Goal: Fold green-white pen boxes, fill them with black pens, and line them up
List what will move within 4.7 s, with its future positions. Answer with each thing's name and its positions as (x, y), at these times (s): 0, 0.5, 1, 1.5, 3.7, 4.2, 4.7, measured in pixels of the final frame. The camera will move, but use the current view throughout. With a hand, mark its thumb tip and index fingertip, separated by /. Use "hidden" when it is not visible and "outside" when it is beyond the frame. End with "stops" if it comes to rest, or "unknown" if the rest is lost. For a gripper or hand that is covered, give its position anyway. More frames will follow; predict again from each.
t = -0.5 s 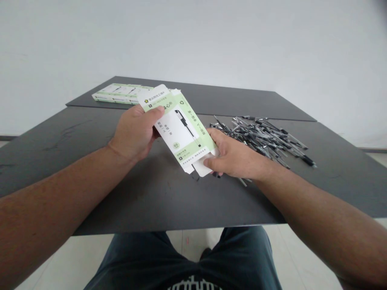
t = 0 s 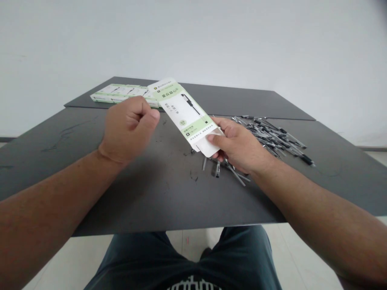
green-white pen box: (184, 114) (179, 145) (178, 146) (178, 147) (177, 143) stops
left hand: (159, 110)/(147, 124) (182, 157)/(195, 126) (184, 163)/(186, 138) (183, 166)/(187, 140) (184, 159)/(185, 132) unknown
right hand: (202, 138)/(197, 123) (198, 160)/(187, 145) (203, 151)/(196, 130) (204, 144)/(205, 145) (202, 152)/(200, 155) (198, 157)/(197, 161) (198, 158)/(197, 158)

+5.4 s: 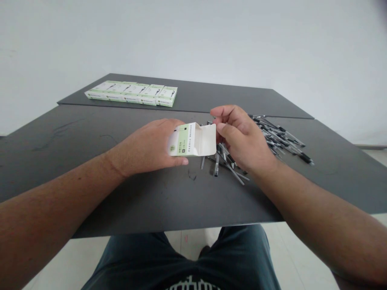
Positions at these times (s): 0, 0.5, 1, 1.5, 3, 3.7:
green-white pen box: (176, 139) (177, 141) (177, 144) stops
right hand: (214, 127)/(210, 115) (202, 131)/(202, 125) (197, 138)/(190, 130) (196, 144)/(187, 131) (197, 149)/(192, 124) (195, 147)/(188, 127)

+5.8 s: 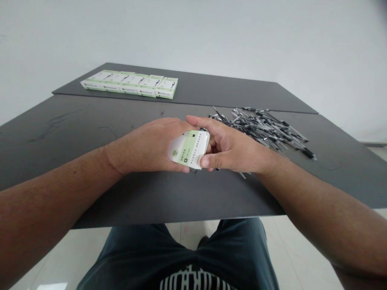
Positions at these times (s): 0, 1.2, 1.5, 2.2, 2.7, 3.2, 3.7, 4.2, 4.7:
green-white pen box: (180, 147) (180, 149) (179, 151) (203, 101) (197, 102) (195, 104) (195, 107) (195, 110) (196, 117)
right hand: (198, 172)/(183, 118) (195, 176)/(182, 119) (195, 157)/(183, 120) (207, 121)/(210, 100) (199, 128)/(204, 102) (201, 129)/(206, 98) (200, 137)/(193, 112) (199, 136)/(192, 111) (196, 138)/(194, 122)

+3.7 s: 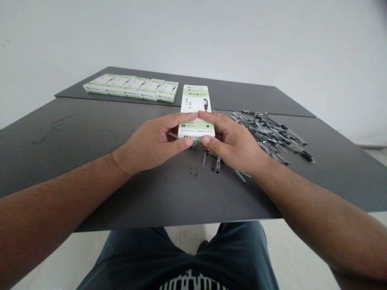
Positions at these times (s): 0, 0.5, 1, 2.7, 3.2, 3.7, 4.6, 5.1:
green-white pen box: (196, 111) (196, 113) (196, 120) (193, 84) hidden hidden (176, 88) (176, 88)
left hand: (194, 142)/(198, 118) (192, 138)/(195, 114) (198, 142)/(195, 126) (184, 148)/(188, 143) (184, 150)/(188, 146) (184, 151)/(187, 147) (183, 149)/(186, 148) (184, 146)/(185, 146)
right hand: (200, 140)/(193, 116) (199, 139)/(192, 115) (196, 140)/(194, 125) (192, 87)/(195, 85) unknown

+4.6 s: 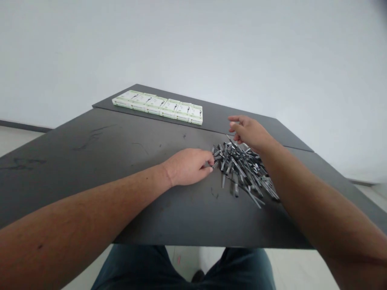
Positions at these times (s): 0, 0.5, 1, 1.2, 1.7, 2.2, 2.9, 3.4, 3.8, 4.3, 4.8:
clear pen with black grip: hidden hidden hidden hidden (243, 155) (265, 140) (249, 138) (250, 168) (247, 172) (247, 165) (244, 172)
left hand: (208, 168)/(210, 168) (210, 166)/(209, 166) (211, 167)/(208, 166) (211, 167)/(208, 166) (211, 168)/(208, 166) (210, 165)/(208, 162) (210, 166)/(207, 163) (210, 167)/(207, 166) (210, 168)/(207, 166) (210, 168)/(208, 167) (217, 175)/(218, 164)
right hand: (229, 125)/(227, 119) (245, 154)/(243, 151) (241, 168)/(237, 162) (241, 168)/(236, 162) (246, 163)/(236, 152) (258, 142)/(253, 139) (247, 147)/(246, 136) (249, 173)/(249, 170) (246, 178)/(247, 174) (249, 170)/(246, 166) (237, 174)/(231, 174)

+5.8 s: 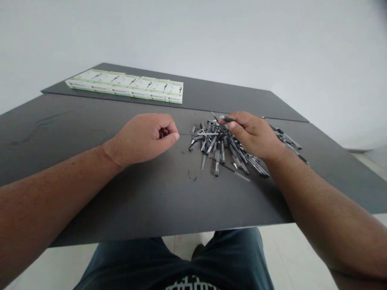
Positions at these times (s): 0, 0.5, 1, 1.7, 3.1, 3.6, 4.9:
clear pen with black grip: (230, 121) (221, 126) stops
thin black pen refill: (192, 134) (180, 126) stops
left hand: (175, 137)/(170, 139) (165, 127)/(159, 130) stops

